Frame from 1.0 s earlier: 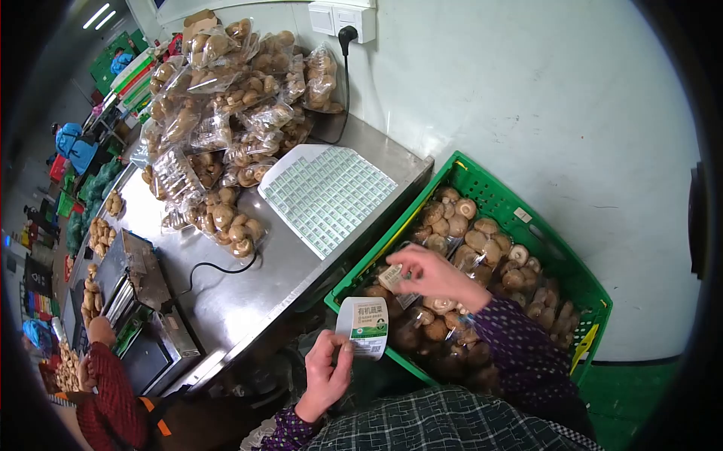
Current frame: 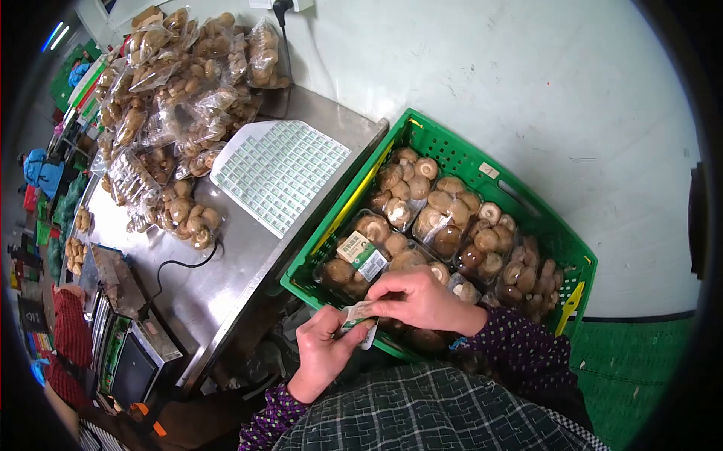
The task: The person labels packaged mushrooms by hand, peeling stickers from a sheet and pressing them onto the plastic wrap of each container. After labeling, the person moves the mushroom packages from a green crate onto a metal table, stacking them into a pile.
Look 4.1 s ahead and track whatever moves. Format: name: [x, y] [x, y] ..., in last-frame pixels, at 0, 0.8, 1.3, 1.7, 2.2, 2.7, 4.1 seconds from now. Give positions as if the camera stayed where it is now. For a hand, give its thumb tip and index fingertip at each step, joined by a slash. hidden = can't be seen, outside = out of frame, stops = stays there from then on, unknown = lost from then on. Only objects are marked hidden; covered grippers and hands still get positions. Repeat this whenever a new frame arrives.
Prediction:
strip of sticker labels on white backing: [359, 325] [360, 312] [377, 327] [380, 323] [409, 313] [418, 331] [413, 337]
green and beige product sticker: [359, 315] [410, 296] stops
green and beige product sticker: hidden [365, 305] [378, 314] [447, 322] [444, 316] [444, 316] hidden
left hand: [365, 325]/[352, 322] [358, 337]/[356, 325] [379, 332]/[370, 326] [377, 337]/[372, 334] [395, 349]/[396, 331] [421, 338]/[422, 328] [412, 330]/[399, 329]
right hand: [374, 307]/[370, 299] [407, 280]/[401, 262] [401, 304]/[399, 290] [443, 327]/[437, 310] [434, 328]/[432, 299] [491, 285]/[487, 272] [436, 327]/[436, 319]

